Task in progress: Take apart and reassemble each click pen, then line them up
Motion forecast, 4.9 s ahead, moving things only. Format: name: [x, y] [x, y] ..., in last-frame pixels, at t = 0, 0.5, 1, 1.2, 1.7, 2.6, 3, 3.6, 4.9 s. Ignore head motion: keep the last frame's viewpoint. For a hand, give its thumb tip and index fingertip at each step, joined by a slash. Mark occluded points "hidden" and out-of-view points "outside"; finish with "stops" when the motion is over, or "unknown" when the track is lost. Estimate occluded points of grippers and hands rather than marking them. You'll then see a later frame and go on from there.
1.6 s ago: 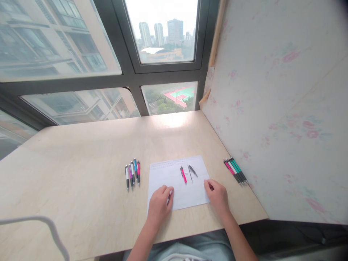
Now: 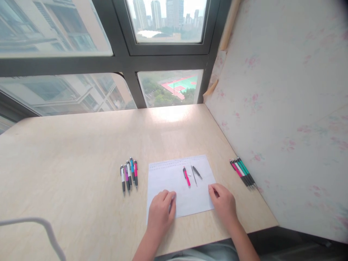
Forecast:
pink click pen (upper barrel): [186, 177] [187, 177] [178, 190] [171, 180] [173, 182] [176, 184] [173, 183] [174, 183] [177, 185]
thin ink refill: [194, 175] [194, 175] [194, 175] [194, 175] [194, 175] [194, 175] [194, 175] [189, 177] [192, 189]
small white click mechanism piece: [190, 175] [190, 175] [190, 175] [190, 175] [189, 177] [186, 187] hidden hidden hidden
left hand: [173, 200]/[176, 199] [178, 198]/[182, 193] [182, 191]/[183, 191] [174, 182]/[176, 180] [177, 184]/[179, 182] [178, 187]/[181, 184] [174, 185]/[176, 183] [176, 184]/[179, 182] [180, 187]/[183, 185]
right hand: [211, 188]/[210, 194] [190, 187]/[192, 186] [187, 197]/[186, 196] [194, 184]/[193, 183] [191, 178]/[189, 179] [189, 188]/[187, 190] [201, 184]/[198, 183] [197, 185]/[193, 184] [203, 193]/[200, 195]

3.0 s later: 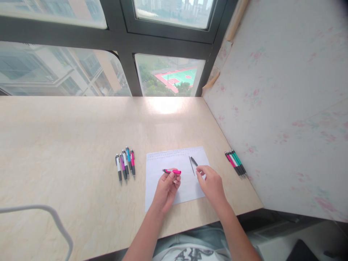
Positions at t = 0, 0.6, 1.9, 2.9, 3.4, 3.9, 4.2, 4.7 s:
thin ink refill: [191, 165] [186, 166] [192, 177] [189, 176] [183, 171] [183, 171] [182, 170] [187, 171]
small pen spring: hidden hidden hidden hidden hidden hidden [190, 168] [197, 172]
left hand: [174, 173]/[176, 171] [176, 173]/[178, 171] [180, 175]/[183, 174] [180, 174]/[183, 174] [171, 171]/[174, 169] [169, 170]/[172, 170] [170, 169]/[173, 169] [174, 171]/[176, 169]
right hand: [199, 173]/[196, 172] [194, 174]/[191, 173] [202, 180]/[199, 182] [195, 176]/[196, 183] [197, 167]/[192, 166] [192, 167]/[189, 167] [192, 168]/[190, 170] [203, 175]/[200, 175]

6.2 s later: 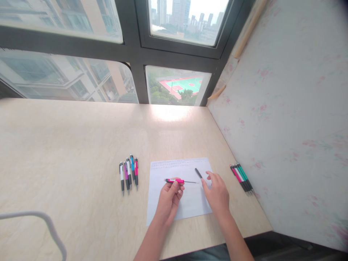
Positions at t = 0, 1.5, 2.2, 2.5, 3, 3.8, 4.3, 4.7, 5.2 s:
pink click pen (upper barrel): [175, 181] [180, 184] [178, 184] [178, 183] [180, 185] [183, 189] [180, 192] stops
black pen grip section: [198, 173] [196, 187] [196, 186] [193, 184] [196, 186] [201, 194] [198, 196] [198, 193] [196, 197]
left hand: [178, 182]/[179, 181] [184, 185]/[185, 184] [183, 184]/[185, 184] [181, 183]/[183, 183] [185, 185]/[186, 185] [188, 190]/[189, 188] [185, 193]/[185, 191] stops
right hand: [205, 180]/[206, 174] [202, 189]/[200, 188] [205, 184]/[203, 199] [199, 187]/[198, 191] [202, 187]/[201, 191] [209, 192]/[203, 198] [205, 195]/[202, 200] [207, 193]/[202, 197] [203, 195]/[207, 209]

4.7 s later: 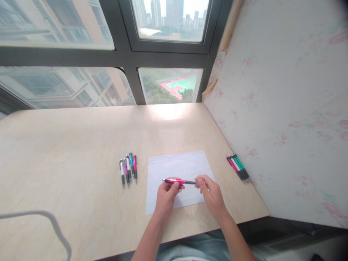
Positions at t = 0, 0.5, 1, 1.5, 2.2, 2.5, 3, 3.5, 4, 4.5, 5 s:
pink click pen (upper barrel): [175, 181] [173, 182] [174, 182] [173, 180] [184, 185] [191, 181] [202, 170] [205, 170] [206, 170] [207, 170] [205, 172]
black pen grip section: [190, 182] [189, 185] [190, 185] [186, 193] [182, 206] [184, 199] [193, 183] [196, 182] [197, 183] [199, 183] [197, 185]
left hand: [179, 182]/[180, 181] [178, 182]/[179, 182] [179, 183]/[180, 183] [177, 182]/[178, 181] [183, 186]/[183, 197] [183, 186]/[185, 193] [162, 179]/[166, 179] [166, 180]/[169, 183] [166, 181]/[170, 184] stops
right hand: [200, 181]/[196, 185] [196, 183]/[201, 196] [195, 181]/[200, 197] [189, 187]/[184, 190] [184, 190]/[181, 188] [189, 183]/[188, 183] [203, 174]/[209, 162] [206, 172]/[212, 161] stops

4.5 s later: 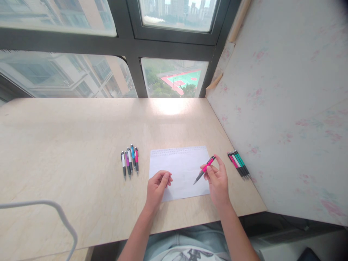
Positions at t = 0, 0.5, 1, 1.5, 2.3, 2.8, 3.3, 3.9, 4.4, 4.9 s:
pink click pen (upper barrel): [208, 165] [206, 167] [219, 172] [211, 152] [204, 152] [206, 152] [205, 152] [214, 152] [206, 151] [207, 161]
black pen grip section: [199, 177] [198, 180] [198, 170] [197, 150] [192, 152] [194, 152] [193, 153] [199, 148] [203, 165] [205, 182]
right hand: [209, 167]/[214, 157] [207, 169]/[213, 157] [206, 164]/[206, 163] [197, 147]/[196, 150] [195, 149]/[196, 155] [197, 149]/[198, 155] [196, 149]/[198, 155] [202, 146]/[202, 151] [203, 152]/[210, 144] [202, 164]/[211, 150]

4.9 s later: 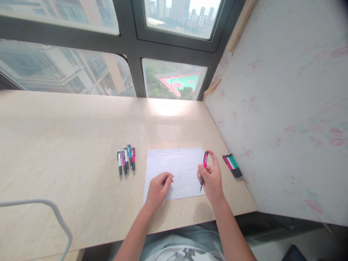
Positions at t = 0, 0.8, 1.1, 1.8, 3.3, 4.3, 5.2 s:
pink click pen (upper barrel): [205, 161] [219, 166] [215, 167] [225, 163] stops
black pen grip section: [202, 182] hidden hidden hidden [232, 177] stops
pink click pen with black grip: [133, 159] [133, 159] [133, 159] [133, 159] [136, 156] [165, 173] [174, 178]
left hand: [172, 177]/[173, 181] [172, 178]/[173, 182] [172, 178]/[173, 181] [172, 178]/[173, 181] [136, 159]/[134, 160] [167, 173]/[166, 172] [171, 177]/[175, 176]
right hand: [200, 164]/[208, 152] [219, 170]/[220, 168] [219, 172]/[218, 170] [228, 169]/[229, 168] [185, 179]/[182, 180] [179, 175]/[176, 176] [186, 171]/[186, 187]

